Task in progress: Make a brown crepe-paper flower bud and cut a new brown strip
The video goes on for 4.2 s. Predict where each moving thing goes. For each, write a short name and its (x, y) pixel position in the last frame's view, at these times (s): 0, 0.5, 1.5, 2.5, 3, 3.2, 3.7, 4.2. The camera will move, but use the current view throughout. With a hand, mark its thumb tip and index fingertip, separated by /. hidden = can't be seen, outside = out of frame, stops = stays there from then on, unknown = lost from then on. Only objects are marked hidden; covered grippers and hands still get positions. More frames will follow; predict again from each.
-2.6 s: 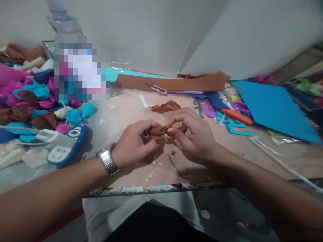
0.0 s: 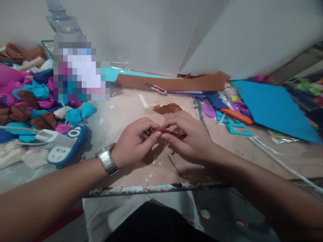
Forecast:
twisted brown crepe-paper strip: (165, 131) (166, 132) (166, 134) (161, 138) stops

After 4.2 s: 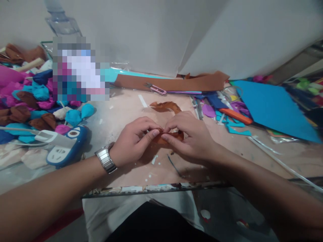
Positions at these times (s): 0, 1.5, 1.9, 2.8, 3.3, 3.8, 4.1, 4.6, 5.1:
twisted brown crepe-paper strip: (161, 140) (164, 129) (164, 130) (165, 131) (164, 130) (160, 134) (163, 141) (163, 140) (164, 143)
left hand: (161, 132)/(164, 134) (155, 120)/(149, 118) (156, 122)/(152, 125) (159, 126)/(152, 120) (162, 136)/(159, 122) (163, 138)/(163, 125) (163, 137)/(162, 126) (162, 132)/(163, 125) (162, 134)/(162, 132)
right hand: (163, 135)/(166, 134) (170, 128)/(172, 126) (168, 130)/(170, 127) (170, 128)/(172, 126) (169, 130)/(171, 128) (164, 136)/(164, 132) (165, 136)/(163, 132) (163, 137)/(166, 131) (164, 136)/(167, 135)

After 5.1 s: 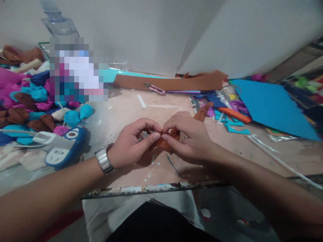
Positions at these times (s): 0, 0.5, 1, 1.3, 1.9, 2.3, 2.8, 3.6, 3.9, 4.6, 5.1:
twisted brown crepe-paper strip: (163, 143) (164, 141) (163, 141) (164, 137) (166, 134) (162, 139) (162, 137) (161, 131) (161, 131) (162, 132) (165, 134)
left hand: (161, 134)/(160, 132) (159, 134)/(160, 127) (160, 134)/(161, 130) (160, 134)/(161, 126) (162, 140)/(168, 124) (159, 133)/(161, 118) (160, 137)/(165, 116) (160, 139)/(161, 121) (158, 139)/(160, 122) (160, 136)/(159, 121) (158, 134)/(161, 129)
right hand: (162, 136)/(165, 135) (162, 136)/(166, 134) (162, 134)/(166, 133) (160, 136)/(167, 133) (159, 139)/(170, 134) (161, 136)/(165, 135) (162, 134)/(157, 130) (166, 132)/(168, 128) (166, 132)/(168, 128) (161, 136)/(161, 131) (160, 136)/(164, 130)

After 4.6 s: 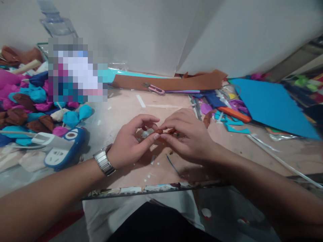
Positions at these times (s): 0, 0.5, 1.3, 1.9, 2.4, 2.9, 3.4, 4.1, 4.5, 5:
twisted brown crepe-paper strip: (161, 132) (164, 134) (164, 141) (163, 132) (164, 132) (163, 134) (160, 137) (161, 135) (162, 132) (160, 132)
left hand: (159, 136)/(159, 121) (157, 134)/(161, 129) (159, 135)/(162, 133) (161, 138)/(163, 129) (159, 138)/(164, 119) (160, 137)/(161, 121) (157, 132)/(158, 130) (159, 133)/(159, 127) (160, 137)/(161, 124) (158, 134)/(160, 124)
right hand: (160, 136)/(160, 131) (160, 136)/(163, 130) (162, 135)/(165, 136) (159, 135)/(165, 134) (159, 138)/(159, 130) (159, 138)/(160, 131) (161, 135)/(164, 133) stops

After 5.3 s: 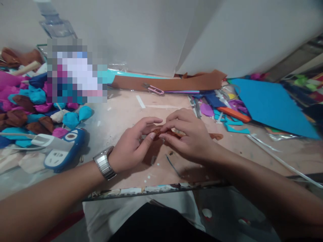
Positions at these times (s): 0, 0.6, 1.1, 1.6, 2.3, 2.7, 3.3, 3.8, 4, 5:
twisted brown crepe-paper strip: (159, 132) (160, 133) (162, 132) (160, 131) (157, 132) (160, 138) (163, 142) stops
left hand: (158, 136)/(163, 122) (159, 139)/(161, 111) (162, 137)/(163, 130) (156, 128)/(157, 127) (155, 128)/(159, 128) (157, 130)/(161, 130) (159, 134)/(167, 129) (157, 131)/(163, 127) (157, 131)/(163, 128) (160, 135)/(165, 129)

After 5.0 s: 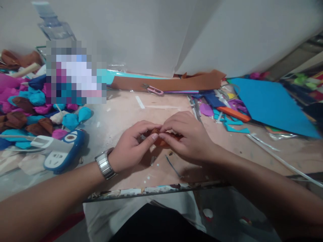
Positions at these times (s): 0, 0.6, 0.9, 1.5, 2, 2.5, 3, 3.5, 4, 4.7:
left hand: (159, 135)/(164, 129) (158, 135)/(160, 129) (158, 132)/(160, 128) (158, 130)/(158, 127) (159, 133)/(159, 129) (159, 132)/(159, 129) (161, 132)/(157, 129) (160, 133)/(157, 130) (157, 133)/(156, 127) (159, 135)/(158, 124)

